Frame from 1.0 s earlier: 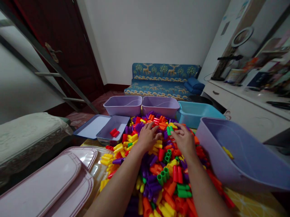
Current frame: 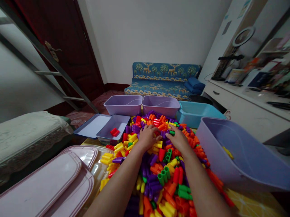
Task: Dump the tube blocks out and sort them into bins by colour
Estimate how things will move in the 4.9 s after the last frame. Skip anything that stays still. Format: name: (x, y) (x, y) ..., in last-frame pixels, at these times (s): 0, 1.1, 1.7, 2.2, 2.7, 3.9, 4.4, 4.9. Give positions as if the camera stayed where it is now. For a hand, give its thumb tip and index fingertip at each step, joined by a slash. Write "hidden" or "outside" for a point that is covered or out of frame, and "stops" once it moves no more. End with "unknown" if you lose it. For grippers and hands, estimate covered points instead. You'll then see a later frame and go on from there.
orange tube block: hidden hidden (162, 134) (168, 132) stops
left hand: (162, 136)/(160, 134) (156, 133)/(157, 134) (158, 131)/(158, 135) (158, 130)/(160, 132) (155, 118)/(158, 105) (151, 118)/(156, 114) (153, 109)/(155, 109) unknown
right hand: (167, 134)/(167, 125) (165, 136)/(165, 127) (163, 137)/(162, 131) (168, 133)/(172, 131) (169, 132)/(171, 128) stops

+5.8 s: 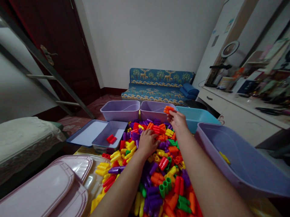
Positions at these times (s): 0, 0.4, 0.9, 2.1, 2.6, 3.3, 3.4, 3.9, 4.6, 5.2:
pile of coloured tube blocks: (157, 168) (157, 168) (157, 168) (157, 168) (157, 168) (157, 168) (157, 168) (157, 168) (157, 168) (155, 182)
left hand: (159, 141)/(159, 136) (159, 141)/(158, 137) (156, 138)/(158, 136) (136, 107)/(136, 105) (131, 110)/(131, 112) (135, 110)/(129, 114) (135, 110)/(129, 114) (150, 120)/(149, 115) outside/(146, 185) outside
right hand: (169, 114)/(170, 112) (165, 118)/(165, 116) (164, 144)/(163, 145) (161, 142)/(161, 138) (161, 142)/(160, 140) (160, 143)/(160, 140) (160, 143)/(160, 140) (160, 142)/(160, 140) (155, 139)/(155, 135) unknown

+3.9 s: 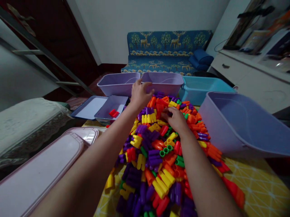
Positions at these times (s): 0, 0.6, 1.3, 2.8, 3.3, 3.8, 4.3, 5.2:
pile of coloured tube blocks: (158, 146) (158, 146) (157, 147) (159, 138) (156, 131) (159, 135) (158, 131) (157, 131)
left hand: (151, 91)/(150, 85) (147, 174)/(147, 148) (135, 216)/(137, 182) (145, 208)/(153, 190) (129, 153)/(131, 136) (125, 200)/(127, 177) (157, 165)/(160, 140) (168, 139)/(169, 124)
right hand: (163, 114)/(163, 112) (156, 108)/(157, 105) unknown

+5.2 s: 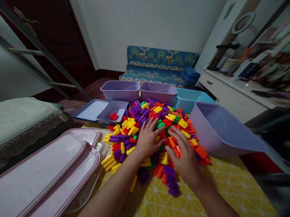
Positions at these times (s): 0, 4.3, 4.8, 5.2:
yellow tube block: hidden (184, 124) (173, 116) (215, 110)
left hand: (164, 140)/(166, 127) (162, 144)/(163, 133) stops

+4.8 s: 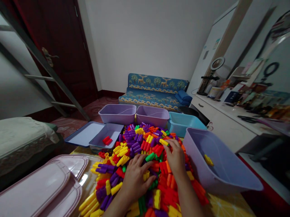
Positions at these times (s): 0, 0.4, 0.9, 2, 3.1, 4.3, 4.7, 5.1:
yellow tube block: (164, 143) (202, 139) (202, 145) (208, 160) stops
left hand: (153, 176)/(154, 163) (153, 176)/(154, 163) (153, 177)/(155, 163) (140, 142)/(135, 131) (140, 145)/(140, 137) (143, 153)/(151, 149) (148, 152)/(147, 154) (148, 154)/(148, 153)
right hand: (165, 144)/(164, 141) (200, 141)/(199, 137) (201, 144)/(197, 141) (151, 150)/(151, 143) (145, 157)/(145, 154) (150, 157)/(149, 152) (159, 148)/(158, 138) (154, 153)/(151, 147)

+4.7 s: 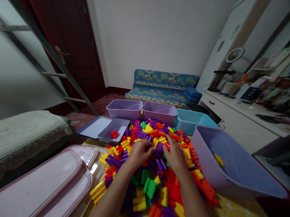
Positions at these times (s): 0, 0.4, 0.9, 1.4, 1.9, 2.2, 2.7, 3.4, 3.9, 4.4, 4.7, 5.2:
green tube block: hidden hidden hidden hidden hidden hidden hidden (162, 159) (162, 159) (164, 154) (165, 144) (160, 141)
right hand: (166, 144)/(165, 135) (161, 149)/(158, 143) (160, 150)/(159, 146) (158, 149)/(155, 144) (157, 149)/(157, 148) (158, 151)/(157, 148) (158, 151)/(156, 149) (170, 159)/(172, 156) (167, 157)/(163, 148) (165, 155)/(168, 156) (166, 146)/(168, 148) (163, 140)/(165, 141)

